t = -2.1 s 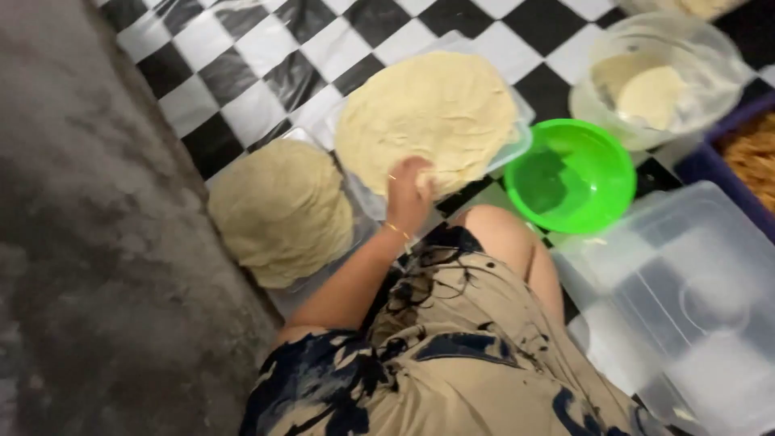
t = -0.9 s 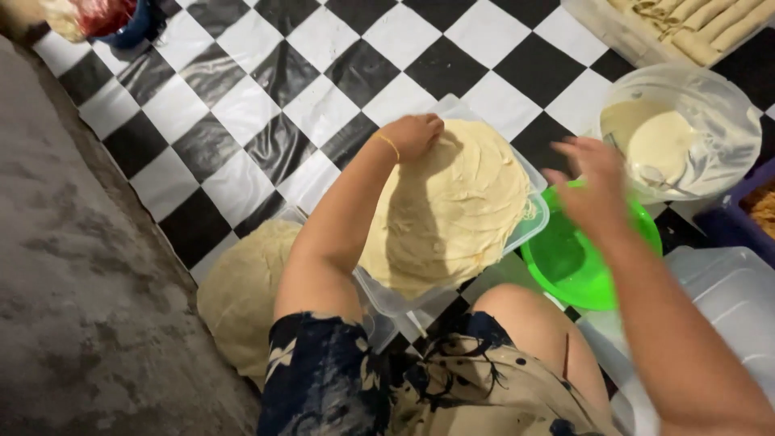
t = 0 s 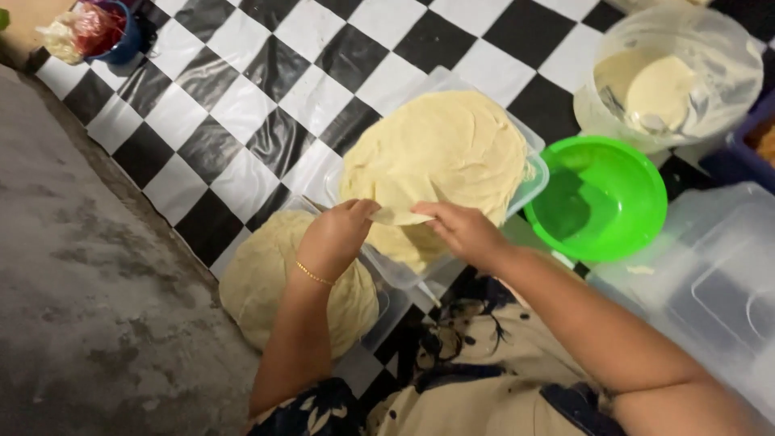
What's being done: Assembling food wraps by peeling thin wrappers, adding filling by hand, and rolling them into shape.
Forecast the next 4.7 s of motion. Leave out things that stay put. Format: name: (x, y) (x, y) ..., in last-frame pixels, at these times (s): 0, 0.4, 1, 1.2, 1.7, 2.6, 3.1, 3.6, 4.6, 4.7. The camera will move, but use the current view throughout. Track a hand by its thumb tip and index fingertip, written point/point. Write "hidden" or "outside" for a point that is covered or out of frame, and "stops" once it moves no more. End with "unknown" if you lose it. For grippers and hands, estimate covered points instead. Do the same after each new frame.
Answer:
thin round wrapper: (400, 213) (599, 315) outside (716, 302) (728, 324) stops
thin round wrapper: hidden hidden hidden hidden hidden (432, 141) (491, 255) (769, 405) outside outside
left hand: (372, 217)/(374, 207) (550, 261)/(537, 264) (678, 297)/(680, 296) (618, 318)/(631, 307) (505, 159)/(512, 140) (422, 140)/(421, 129) (475, 233)/(480, 219) outside/(756, 350) (560, 210)/(575, 200) (506, 159)/(518, 143)
right hand: (429, 219)/(419, 211) (619, 271)/(610, 257) (757, 339)/(758, 338) (681, 354)/(683, 344) (675, 296)/(683, 289) (435, 147)/(438, 151) (526, 240)/(522, 230) outside outside/(757, 415) (728, 403)/(747, 383)

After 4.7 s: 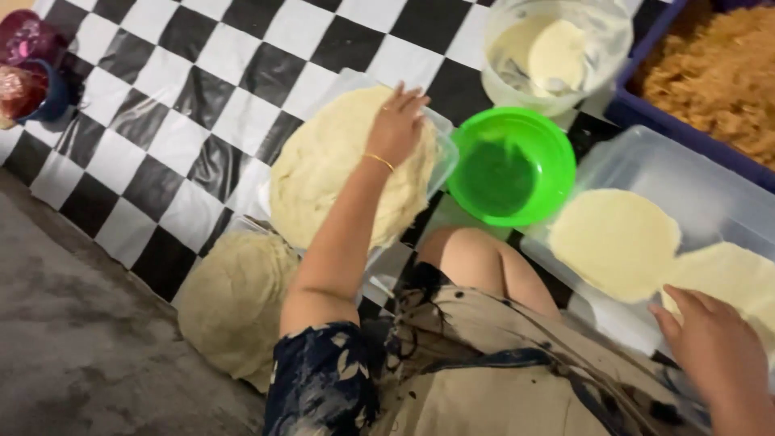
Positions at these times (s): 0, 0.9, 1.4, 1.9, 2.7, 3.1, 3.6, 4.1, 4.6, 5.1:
thin round wrapper: hidden (355, 141) (415, 199) (650, 159) (650, 190) stops
thin round wrapper: hidden hidden hidden hidden hidden hidden (380, 129) (398, 161) (454, 219) (640, 299)
left hand: (423, 123)/(430, 105) (339, 141)/(342, 132) (395, 157)/(397, 150) (617, 149)/(620, 135) (428, 133)/(430, 114) (384, 114)/(345, 111) (369, 104)/(368, 107) (389, 152)/(385, 134) (426, 220)/(431, 205) (663, 271)/(654, 274)
right hand: (657, 311)/(673, 291) (373, 154)/(369, 150) (460, 171)/(459, 176) (681, 175)/(684, 188) (635, 272)/(647, 257) (612, 264)/(625, 245) (445, 126)/(444, 106) (408, 154)/(403, 145) (474, 220)/(460, 203) (737, 320)/(735, 321)

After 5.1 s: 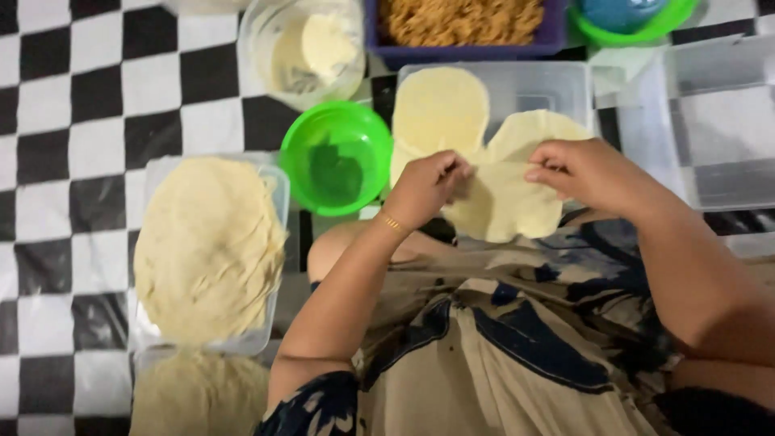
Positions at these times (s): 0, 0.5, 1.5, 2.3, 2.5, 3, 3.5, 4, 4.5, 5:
thin round wrapper: (503, 200) (563, 121) stops
thin round wrapper: hidden hidden (243, 201) (242, 201) (262, 221) (418, 229) (523, 139) (487, 169) stops
left hand: (465, 173)/(464, 179) (537, 142)/(531, 145) (246, 177)/(209, 173) (233, 220)/(237, 216) (250, 240)/(249, 241) (376, 210)/(381, 203) (479, 165)/(479, 162) (369, 192)/(368, 179) (249, 189)/(225, 175) (229, 198)/(227, 194)
right hand: (532, 179)/(537, 179) (590, 155)/(592, 154) (398, 160)/(393, 148) (278, 191)/(265, 185) (304, 203)/(287, 203) (445, 203)/(445, 197) (539, 177)/(538, 168) (484, 224)/(480, 201) (270, 173)/(255, 155) (264, 189)/(249, 180)

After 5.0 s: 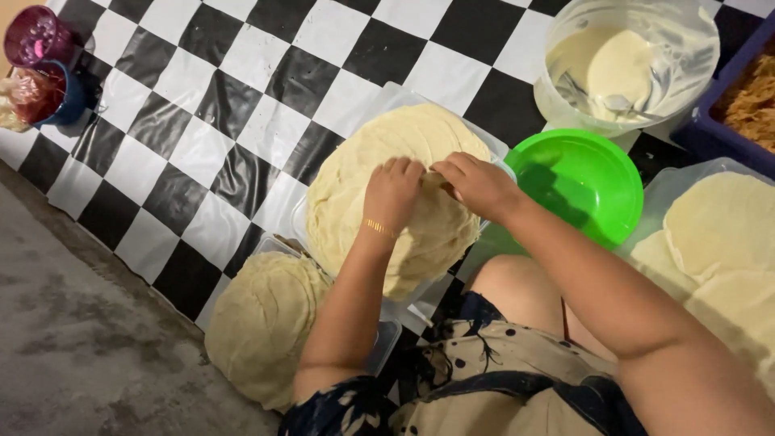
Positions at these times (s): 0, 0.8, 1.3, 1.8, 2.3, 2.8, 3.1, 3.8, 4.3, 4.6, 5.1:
thin round wrapper: (430, 188) (588, 327) outside outside stops
portion of shredded orange filling: hidden hidden hidden hidden hidden outside outside (738, 264) (725, 258) stops
left hand: (418, 178)/(419, 173) (529, 281)/(543, 279) outside (686, 291)/(694, 267) (729, 237)/(752, 229) (731, 224)/(753, 214) (721, 233)/(745, 223) (688, 229)/(700, 223) (696, 232)/(703, 222) (698, 226)/(706, 213) (690, 232)/(695, 221)
right hand: (449, 185)/(441, 168) (623, 316)/(614, 310) outside (732, 359)/(745, 339) outside outside outside (734, 271)/(738, 247) outside outside outside

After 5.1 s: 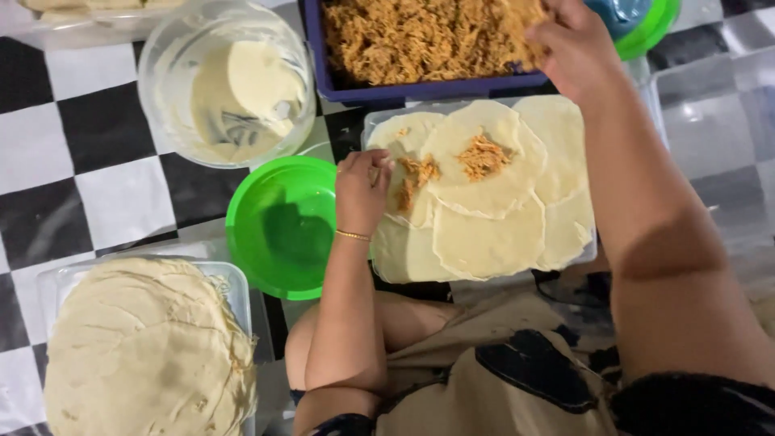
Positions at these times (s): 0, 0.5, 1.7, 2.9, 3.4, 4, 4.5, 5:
portion of shredded orange filling: (523, 27) (547, 153) (556, 159) stops
portion of shredded orange filling: hidden (591, 147) (485, 241) (485, 241) (485, 241) (491, 228) (483, 243) (484, 248)
left hand: (389, 168)/(385, 158) (406, 196)/(390, 162) (373, 159)/(360, 130) (365, 160)/(345, 130) (368, 176)/(346, 144) (474, 246)/(466, 220) (477, 249)/(464, 225) (387, 207)/(373, 202)
right hand: (533, 38)/(531, 11) (572, 162)/(568, 136) (561, 93)/(564, 114) (598, 120)/(600, 108) (562, 209)/(564, 203) (503, 233)/(499, 212) (493, 234)/(484, 217) (489, 168)/(499, 151)

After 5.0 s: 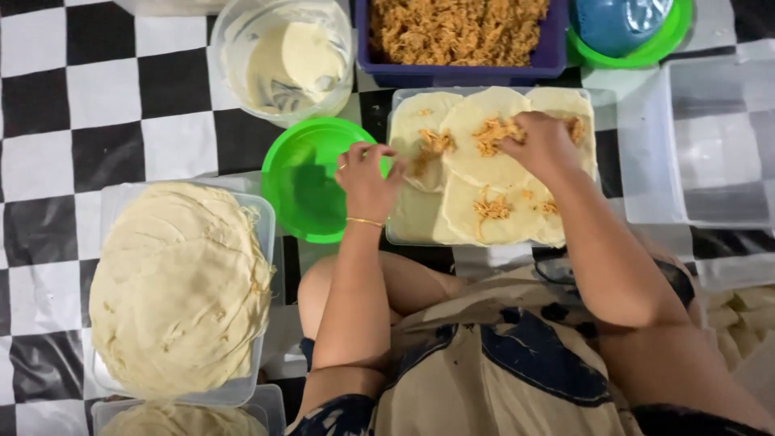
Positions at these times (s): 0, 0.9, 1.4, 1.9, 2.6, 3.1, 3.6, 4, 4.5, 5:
portion of shredded orange filling: (432, 145) (432, 145) (432, 145) (432, 145) (433, 139) (430, 142) (424, 149) (406, 149) hidden hidden
portion of shredded orange filling: (576, 128) (576, 128) (576, 128) (576, 128) (576, 128) (576, 128) (576, 128) (576, 128) (549, 128) (562, 125)
left hand: (407, 165)/(396, 159) (437, 216)/(423, 205) (432, 220)/(419, 213) (434, 221)/(428, 212) (421, 160)/(410, 141) (412, 155)/(415, 141) (405, 156)/(408, 140) (459, 154)/(471, 142) (452, 161)/(454, 147) (449, 157)/(454, 142)
right hand: (505, 146)/(516, 132) (446, 210)/(444, 203) (443, 217)/(443, 205) (461, 211)/(453, 195) (454, 105)/(438, 93) (440, 153)/(426, 131) (468, 128)/(461, 113) (508, 157)/(495, 140) (560, 137)/(560, 123) (574, 127)/(568, 112)

